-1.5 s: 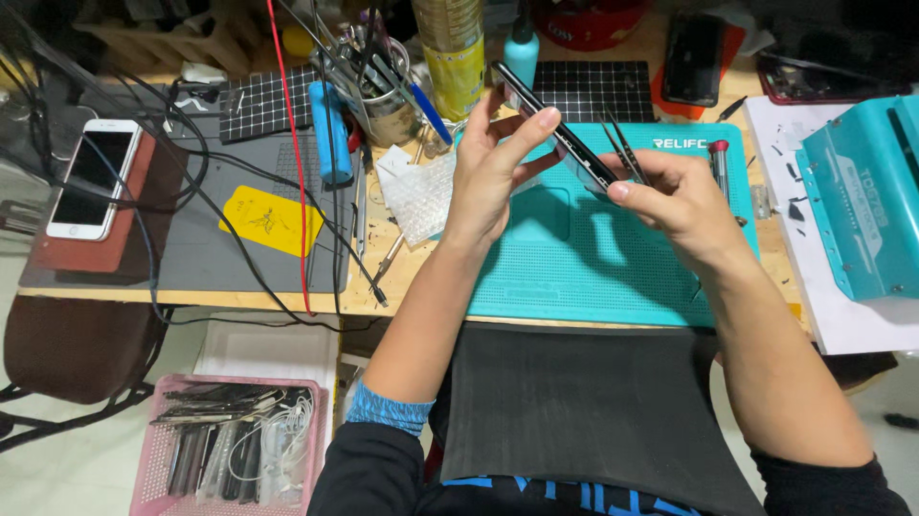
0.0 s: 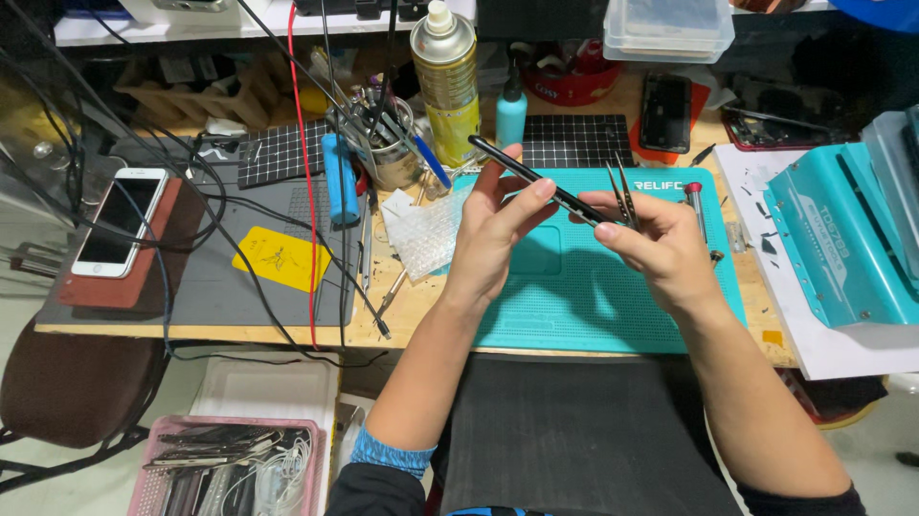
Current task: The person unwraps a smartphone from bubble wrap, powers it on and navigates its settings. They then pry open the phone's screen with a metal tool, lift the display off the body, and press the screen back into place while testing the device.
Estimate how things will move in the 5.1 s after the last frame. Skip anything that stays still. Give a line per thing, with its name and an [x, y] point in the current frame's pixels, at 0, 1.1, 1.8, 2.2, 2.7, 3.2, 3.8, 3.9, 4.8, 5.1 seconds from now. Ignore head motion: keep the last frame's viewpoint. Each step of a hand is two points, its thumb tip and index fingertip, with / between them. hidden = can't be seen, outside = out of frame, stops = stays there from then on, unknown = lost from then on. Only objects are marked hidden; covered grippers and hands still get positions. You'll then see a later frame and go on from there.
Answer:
black smartphone: [549, 189] [560, 198] [561, 204] stops
metal tweezers: [623, 193] [687, 205] [673, 255] [667, 262] [661, 267] [663, 268] [656, 268] [661, 266] [674, 257] [672, 257]
left hand: [543, 186]/[520, 148] [564, 199]/[539, 166] [582, 205]/[534, 203] [585, 207]/[534, 202] [585, 208]/[535, 201] [586, 209]/[536, 197] [588, 210]/[536, 197] [586, 210]/[536, 201] [581, 204]/[536, 193] [584, 206]/[536, 194]
right hand: [596, 229]/[582, 200] [654, 196]/[623, 195] [620, 233]/[621, 223] [611, 237]/[615, 228] [613, 239]/[616, 232] [612, 239]/[614, 233] [613, 240]/[614, 233] [613, 238]/[614, 232] [620, 234]/[619, 226] [612, 236]/[614, 228]

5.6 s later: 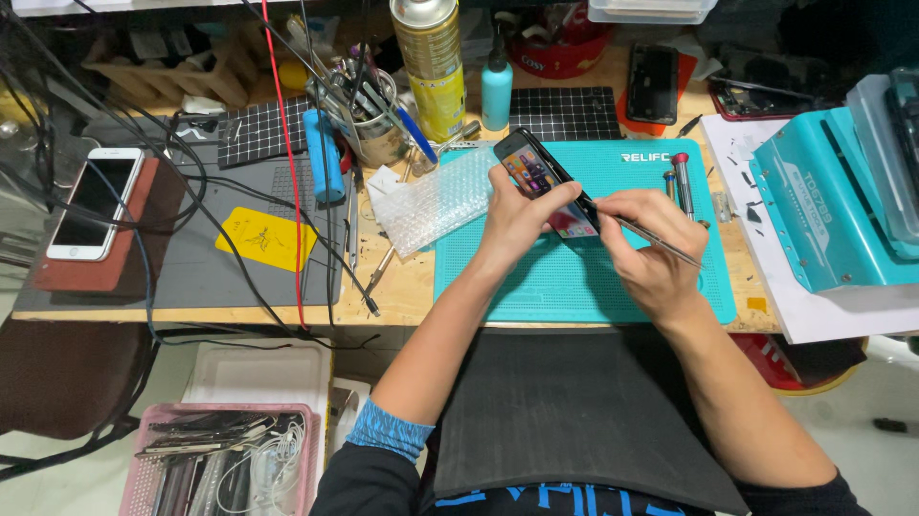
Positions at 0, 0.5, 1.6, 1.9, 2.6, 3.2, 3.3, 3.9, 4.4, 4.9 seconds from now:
black smartphone: [550, 186] [549, 186] [548, 186] [547, 188] [528, 165] [536, 170] [537, 172] [543, 180] [540, 184] [531, 180]
metal tweezers: [650, 238] [647, 241] [661, 230] [657, 237] [608, 203] [607, 187] stops
left hand: [576, 186]/[525, 174] [577, 185]/[527, 172] [565, 181]/[530, 166] [565, 186]/[531, 167] [530, 160]/[514, 149] [512, 157]/[537, 170] [514, 157]/[541, 172] [538, 181]/[515, 162] [540, 184]/[506, 161] [537, 180]/[507, 154]
right hand: [602, 213]/[604, 204] [599, 211]/[600, 208] [603, 213]/[603, 204] [598, 219]/[600, 211] [602, 217]/[626, 225] [606, 198]/[610, 167] [608, 199]/[608, 168] [636, 195]/[630, 176] [628, 210]/[621, 180] [612, 221]/[604, 200]

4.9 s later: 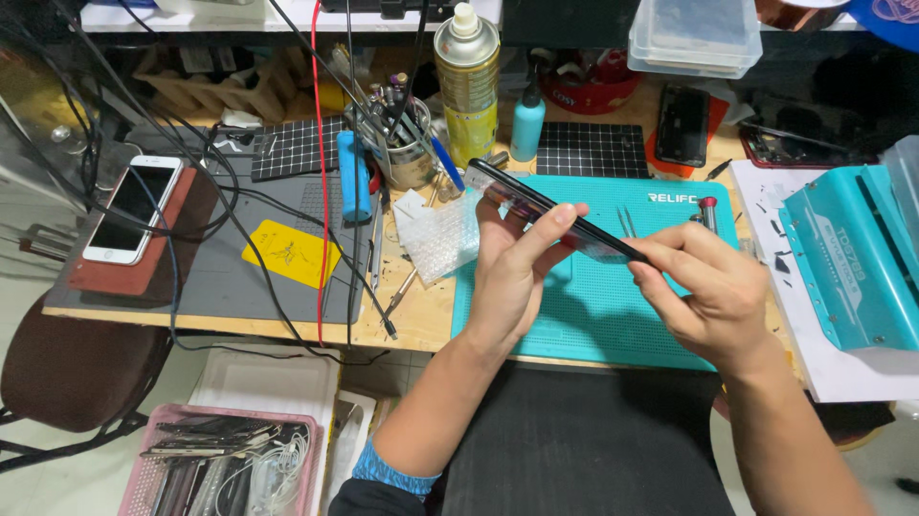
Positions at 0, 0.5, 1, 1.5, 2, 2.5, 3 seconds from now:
black smartphone: [556, 212] [564, 236] [578, 236] [577, 238] [579, 241] [558, 241] [551, 239]
left hand: [563, 213]/[534, 185] [553, 187]/[536, 180] [595, 203]/[565, 180] [598, 210]/[570, 187] [590, 211]/[571, 191] [540, 201]/[533, 187] [548, 243]/[528, 178]
right hand: [636, 259]/[628, 237] [616, 283]/[615, 270] [618, 280]/[619, 275] [608, 264]/[610, 263] [599, 250]/[600, 245] [584, 277]/[584, 250] [578, 271]/[580, 259]

